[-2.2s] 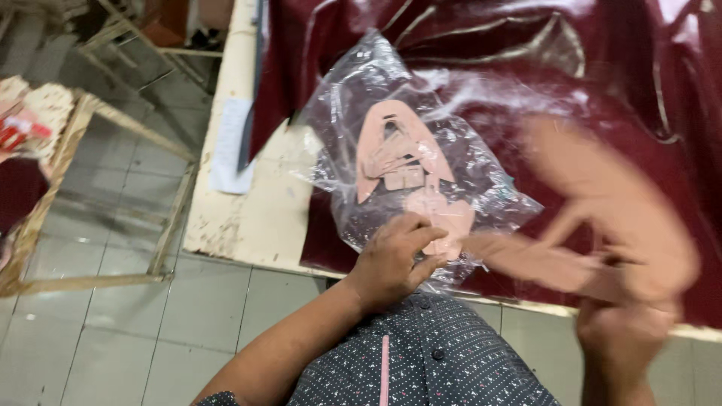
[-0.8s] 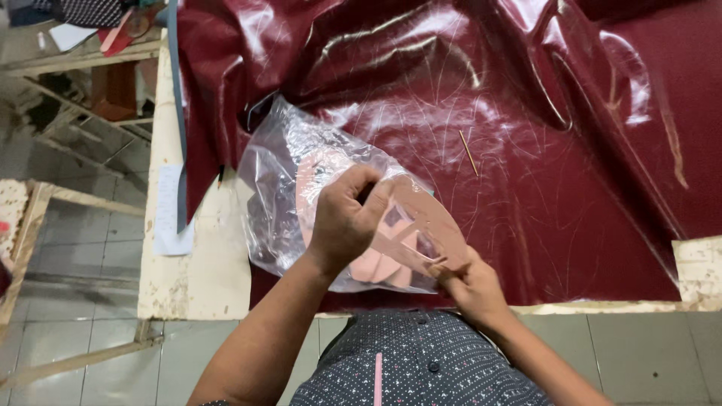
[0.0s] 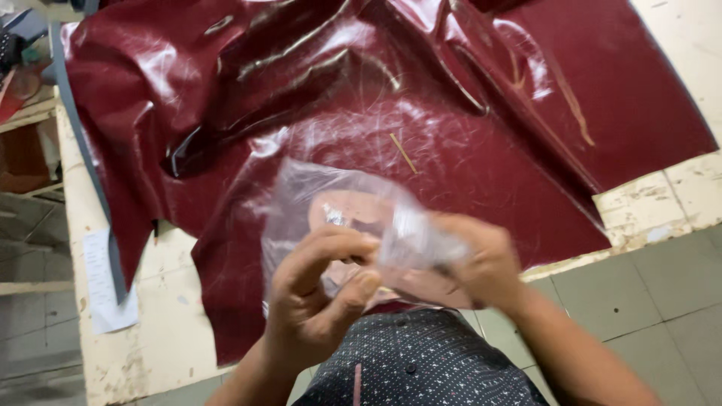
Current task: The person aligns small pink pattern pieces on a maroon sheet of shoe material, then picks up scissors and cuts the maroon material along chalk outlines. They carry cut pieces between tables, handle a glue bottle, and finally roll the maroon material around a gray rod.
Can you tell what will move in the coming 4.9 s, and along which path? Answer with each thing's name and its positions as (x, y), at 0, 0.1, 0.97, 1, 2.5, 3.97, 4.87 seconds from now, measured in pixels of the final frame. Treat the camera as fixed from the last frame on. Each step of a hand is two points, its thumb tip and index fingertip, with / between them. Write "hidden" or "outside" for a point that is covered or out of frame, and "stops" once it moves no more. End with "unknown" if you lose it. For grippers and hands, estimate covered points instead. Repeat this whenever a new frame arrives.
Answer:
pink shoe pattern cutouts: (412, 274) (471, 242) hidden hidden hidden hidden hidden
clear plastic bag of pink patterns: (355, 235) (433, 209) hidden hidden (686, 15) stops
small teal scrap: hidden hidden (347, 227) (347, 227) (399, 231) outside hidden
thin yellow marking stick: (403, 153) (403, 153) (403, 153) (403, 153) (409, 172) hidden hidden
glossy maroon sheet with gray backing: (378, 118) (378, 118) (378, 118) (378, 118) (378, 118) (378, 118) (378, 138)
left hand: (368, 277)/(367, 257) (359, 260)/(356, 234) (401, 306)/(371, 274) (401, 306)/(371, 274) (394, 237)/(391, 234) (463, 403)/(455, 393) (227, 320)/(181, 332)
right hand: (435, 247)/(429, 222) (513, 193)/(505, 182) (606, 60)/(608, 55) (575, 76)/(575, 70) (412, 187)/(403, 179) outside (496, 271)/(499, 233)

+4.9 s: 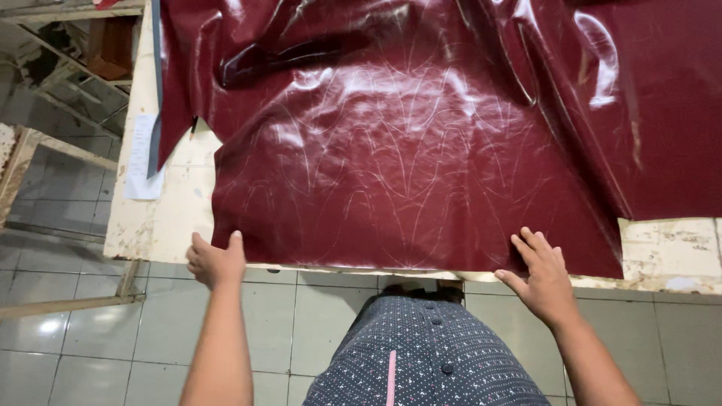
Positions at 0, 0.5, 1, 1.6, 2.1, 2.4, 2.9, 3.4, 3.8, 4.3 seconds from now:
glossy maroon sheet with gray backing: (423, 107) (427, 110) (426, 110) (430, 99) (424, 104) (428, 101) (407, 98) (425, 81) (423, 113) (412, 112)
left hand: (237, 233)/(196, 230) (189, 244)/(189, 235) (172, 247)/(161, 247) (369, 247)/(375, 225) (349, 249)/(344, 242) (351, 237)/(343, 231) (356, 227)/(350, 211) (339, 207)/(347, 194) (335, 257)/(335, 249) (350, 242)/(346, 218)
right hand: (499, 274)/(516, 239) (490, 282)/(501, 233) (503, 245)/(499, 237) (487, 227)/(495, 213) (502, 254)/(504, 231) (490, 261)/(491, 232) (485, 244)/(490, 223) (497, 218)/(499, 191) (513, 272)/(501, 253) (502, 260)/(507, 224)

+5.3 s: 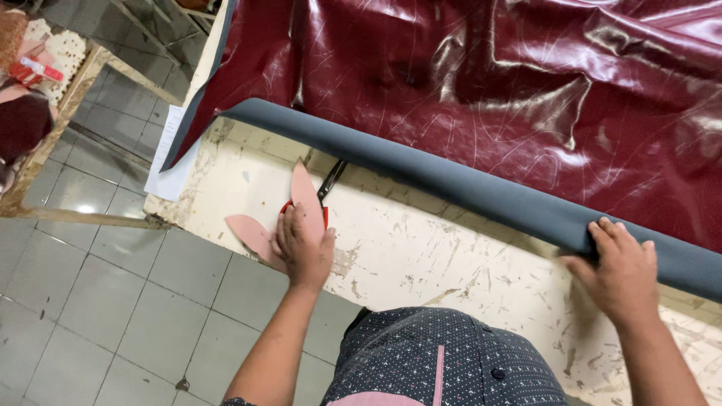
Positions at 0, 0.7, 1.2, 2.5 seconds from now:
glossy maroon sheet with gray backing: (474, 96) (499, 68) (508, 85) (509, 129)
left hand: (335, 232)/(297, 203) (313, 199)/(294, 181) (208, 83)/(231, 87) (302, 213)/(318, 178)
right hand: (568, 260)/(595, 229) (585, 208)/(592, 187) (655, 284)/(661, 273) (650, 336)/(667, 281)

